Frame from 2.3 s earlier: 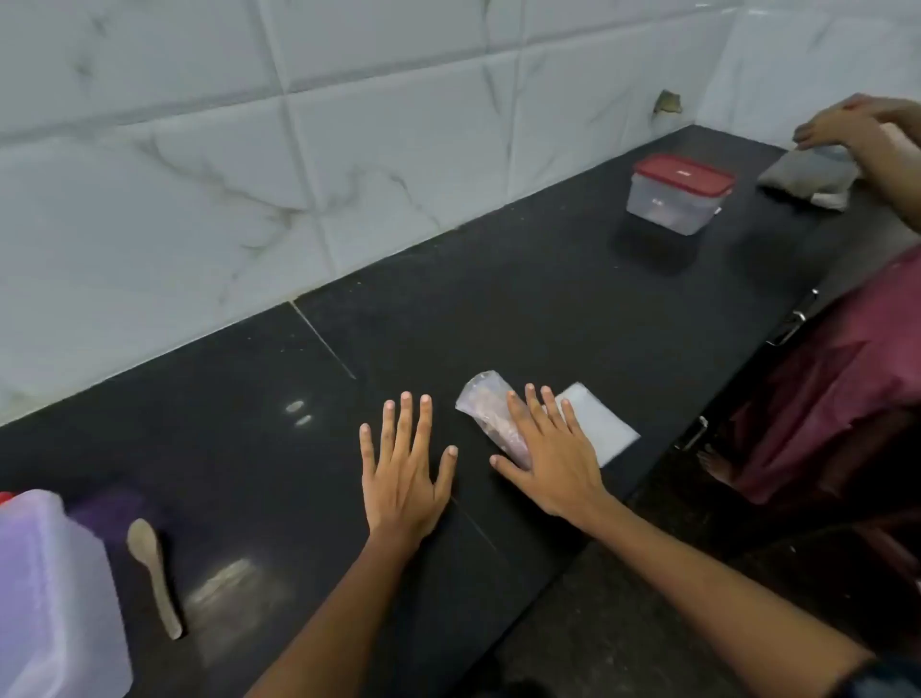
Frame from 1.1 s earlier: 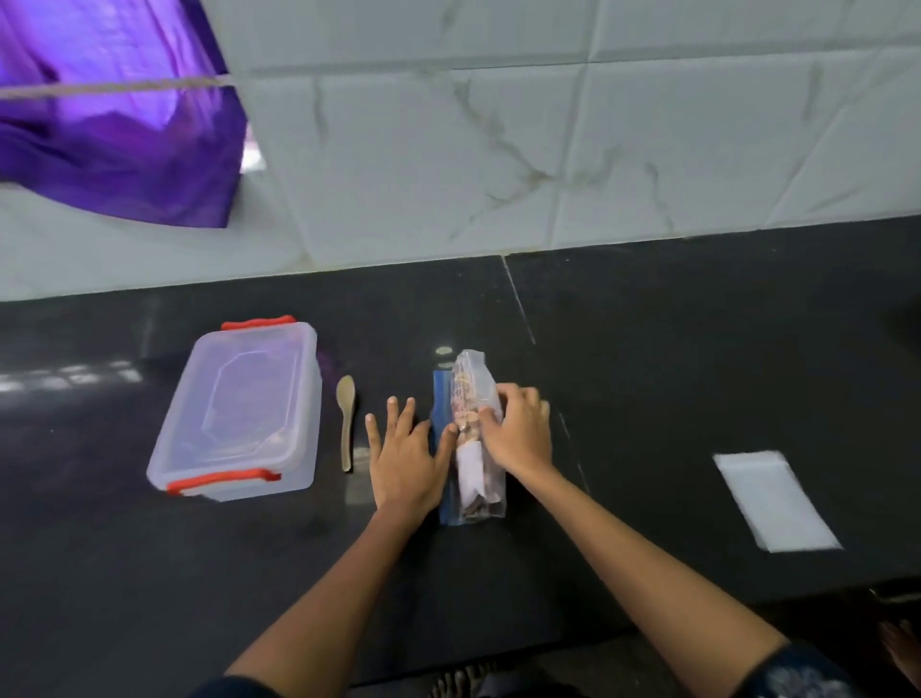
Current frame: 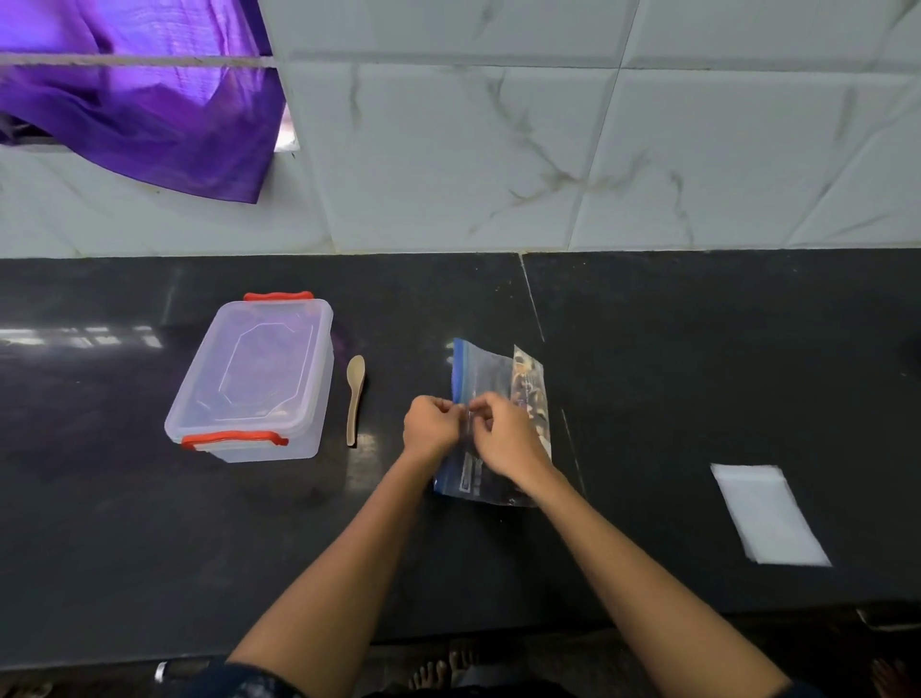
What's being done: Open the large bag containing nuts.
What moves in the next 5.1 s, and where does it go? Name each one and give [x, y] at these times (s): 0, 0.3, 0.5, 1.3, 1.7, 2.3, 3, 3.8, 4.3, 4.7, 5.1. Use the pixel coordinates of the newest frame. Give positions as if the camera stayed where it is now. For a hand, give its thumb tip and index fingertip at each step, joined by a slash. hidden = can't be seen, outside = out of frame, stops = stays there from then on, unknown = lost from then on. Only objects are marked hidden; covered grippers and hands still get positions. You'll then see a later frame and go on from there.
clear zip bag of nuts with blue seal: [497, 425] [481, 420] [480, 412] [464, 406] [454, 402] [453, 397] [463, 400] [446, 402] [444, 402] [450, 387] [447, 376]
left hand: [459, 408]/[460, 417] [453, 375]/[463, 378] [457, 350]/[463, 355] [480, 309]/[477, 339] [458, 294]/[463, 314] [467, 285]/[467, 293] [471, 274]/[468, 292] [459, 290]/[457, 290] [438, 297]/[440, 298] [426, 320]/[436, 346] [457, 334]/[456, 356]
right hand: [475, 415]/[466, 404] [455, 368]/[460, 382] [453, 347]/[460, 362] [486, 336]/[471, 343] [467, 290]/[457, 306] [460, 285]/[452, 299] [467, 293]/[465, 309] [460, 311]/[453, 312] [455, 324]/[470, 313] [482, 320]/[476, 310] [459, 346]/[460, 320]

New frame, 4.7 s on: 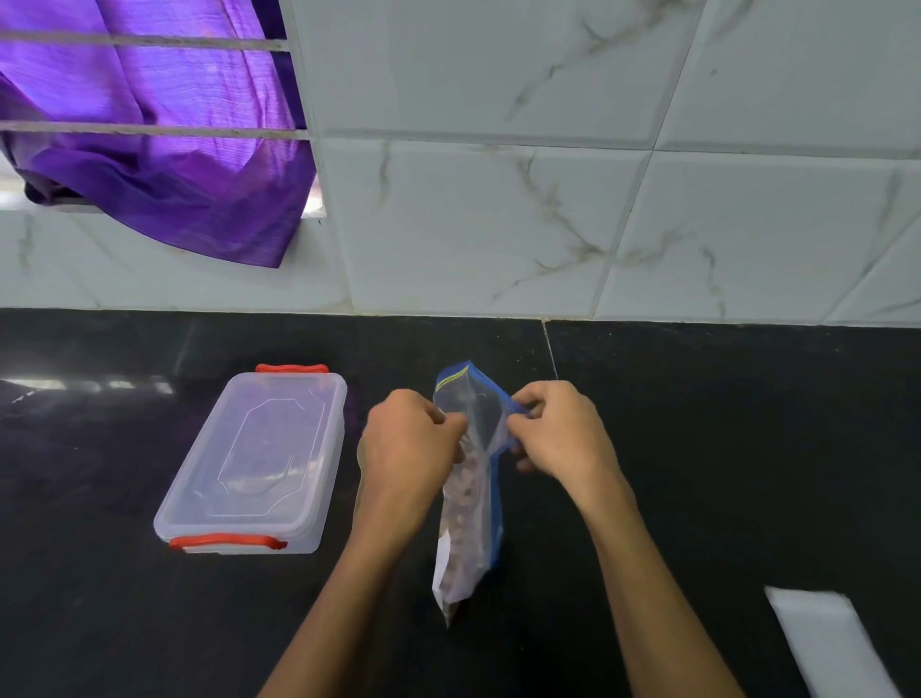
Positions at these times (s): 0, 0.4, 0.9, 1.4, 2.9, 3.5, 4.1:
clear zip bag of nuts with blue seal: [471, 492] [468, 482] [467, 473] [464, 477] [462, 480] [485, 476] [470, 475]
left hand: [447, 414]/[457, 446] [480, 434]/[479, 460] [490, 452]/[469, 459] [465, 478]/[456, 508] [461, 362]/[465, 366] [468, 369]/[483, 401] [400, 412]/[397, 430]
right hand: [508, 417]/[501, 402] [483, 448]/[484, 416] [480, 478]/[482, 474] [473, 499]/[509, 445] [464, 368]/[462, 375] [485, 364]/[465, 378] [531, 402]/[527, 413]

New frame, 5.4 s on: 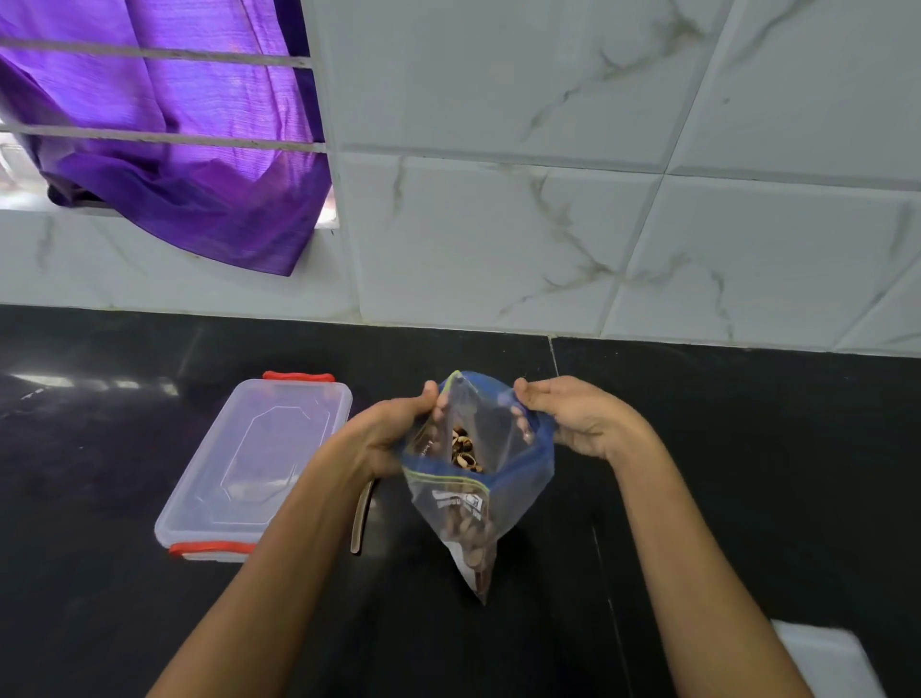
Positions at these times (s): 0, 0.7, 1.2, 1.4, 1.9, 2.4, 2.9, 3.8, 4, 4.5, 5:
clear zip bag of nuts with blue seal: [475, 478] [476, 478] [475, 499] [460, 502] [477, 504] [477, 510] [472, 514] [475, 539] [476, 544] [490, 535] [496, 530]
left hand: [442, 383]/[452, 412] [413, 438]/[414, 454] [429, 467]/[419, 454] [436, 481]/[410, 507] [439, 510]/[442, 501] [447, 512]/[463, 507] [479, 578]/[485, 581] [452, 511]/[396, 499] [466, 458]/[422, 444] [473, 434]/[472, 443] [495, 425]/[502, 461]
right hand: [508, 383]/[499, 408] [532, 450]/[530, 464] [525, 469]/[518, 454] [512, 473]/[524, 521] [490, 512]/[465, 535] [489, 535]/[476, 527] [485, 568]/[467, 564] [550, 510]/[573, 504] [513, 452]/[534, 450] [499, 431]/[501, 461] [516, 420]/[514, 459]

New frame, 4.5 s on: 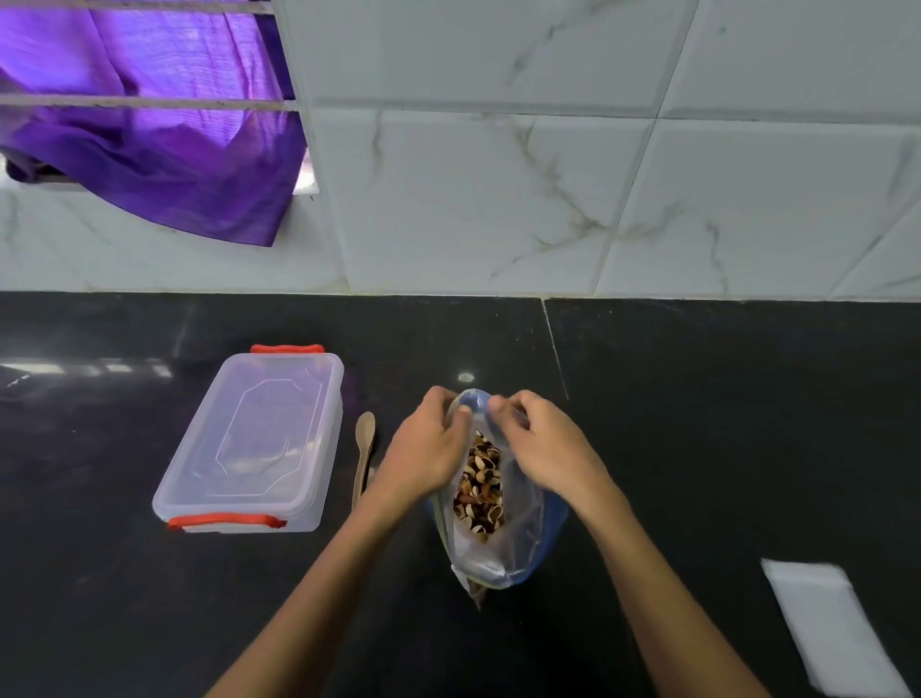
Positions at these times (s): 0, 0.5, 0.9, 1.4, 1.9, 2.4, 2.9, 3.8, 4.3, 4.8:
clear zip bag of nuts with blue seal: [486, 494] [492, 488] [496, 487] [485, 488] [489, 467] [484, 486] [476, 483] stops
left hand: [466, 396]/[465, 405] [487, 386]/[496, 421] [478, 399]/[494, 427] [438, 423]/[441, 439] [460, 455]/[479, 436] [446, 457]/[443, 496] [416, 472]/[464, 483] [482, 505]/[490, 537] [458, 526]/[458, 533] [459, 520]/[454, 524]
right hand: [492, 392]/[495, 422] [509, 380]/[508, 418] [502, 397]/[492, 417] [533, 423]/[531, 436] [524, 458]/[502, 441] [531, 465]/[526, 494] [527, 488]/[495, 489] [497, 514]/[485, 504] [496, 524]/[482, 511] [491, 527]/[480, 516]

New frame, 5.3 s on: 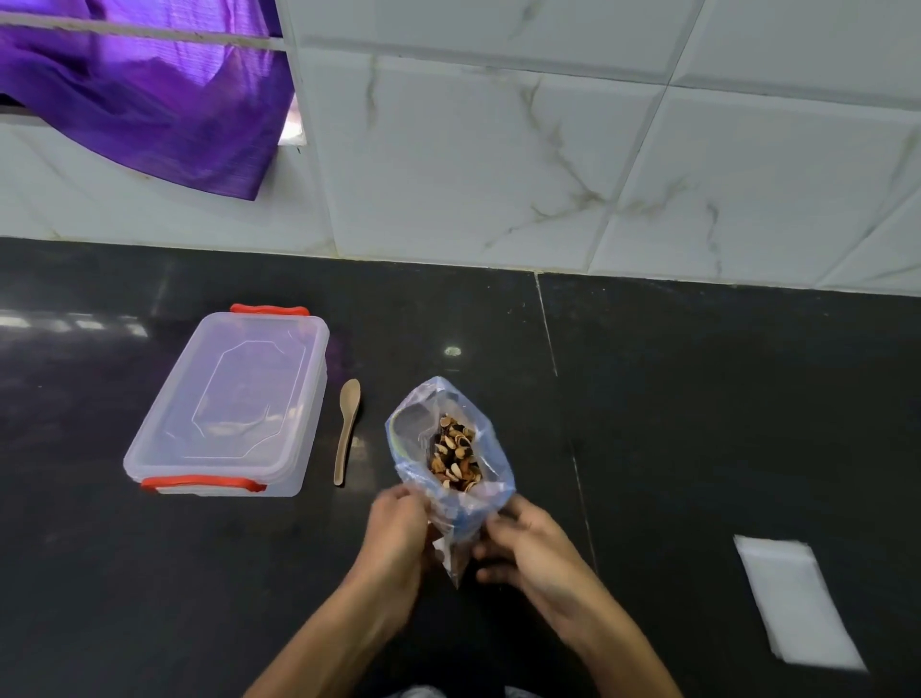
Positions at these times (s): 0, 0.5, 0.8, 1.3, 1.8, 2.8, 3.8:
clear zip bag of nuts with blue seal: [453, 465] [460, 475] [470, 467] [478, 474] [490, 464] [471, 462] [468, 451]
left hand: [435, 512]/[447, 500] [443, 380]/[438, 376] [439, 384]/[454, 405] [444, 412]/[425, 416] [457, 427]/[485, 436] [443, 397]/[400, 405] [454, 461]/[444, 478]
right hand: [481, 514]/[464, 499] [462, 390]/[466, 395] [487, 384]/[478, 416] [487, 413]/[496, 397] [513, 400]/[503, 420] [507, 400]/[510, 417] [489, 440]/[493, 486]

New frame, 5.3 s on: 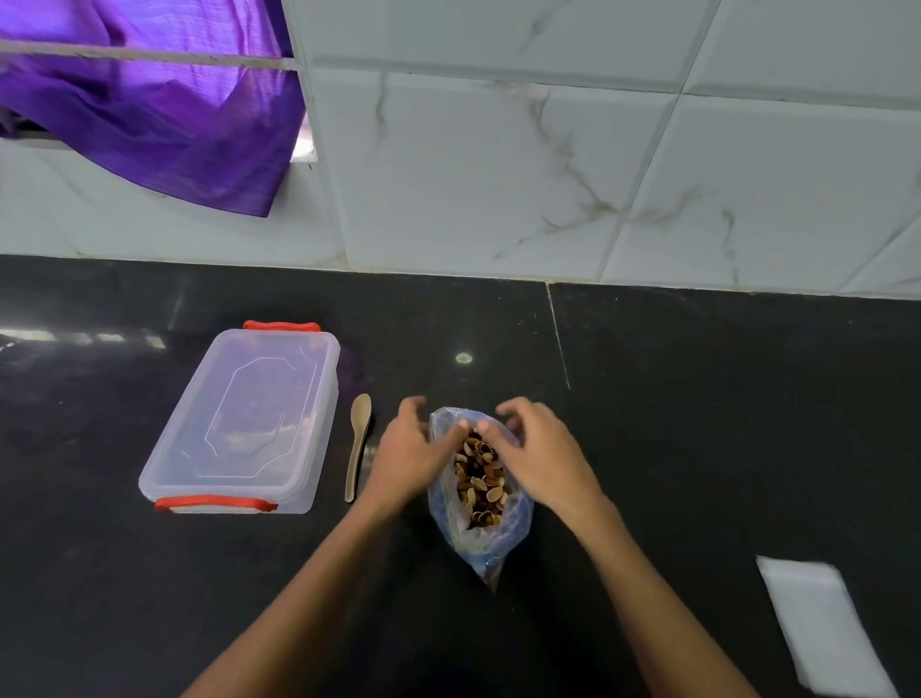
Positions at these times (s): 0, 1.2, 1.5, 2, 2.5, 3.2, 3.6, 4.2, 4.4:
left hand: [468, 420]/[421, 391] [445, 466]/[468, 474] [454, 462]/[417, 478] [453, 498]/[462, 513] [472, 520]/[451, 537] [478, 526]/[478, 551] [442, 525]/[445, 532] [436, 480]/[456, 483] [460, 443]/[460, 486]
right hand: [480, 416]/[493, 405] [526, 449]/[505, 464] [520, 465]/[535, 475] [511, 495]/[505, 511] [511, 499]/[516, 551] [492, 529]/[472, 529] [500, 551]/[479, 551] [509, 484]/[492, 510] [517, 468]/[508, 492]

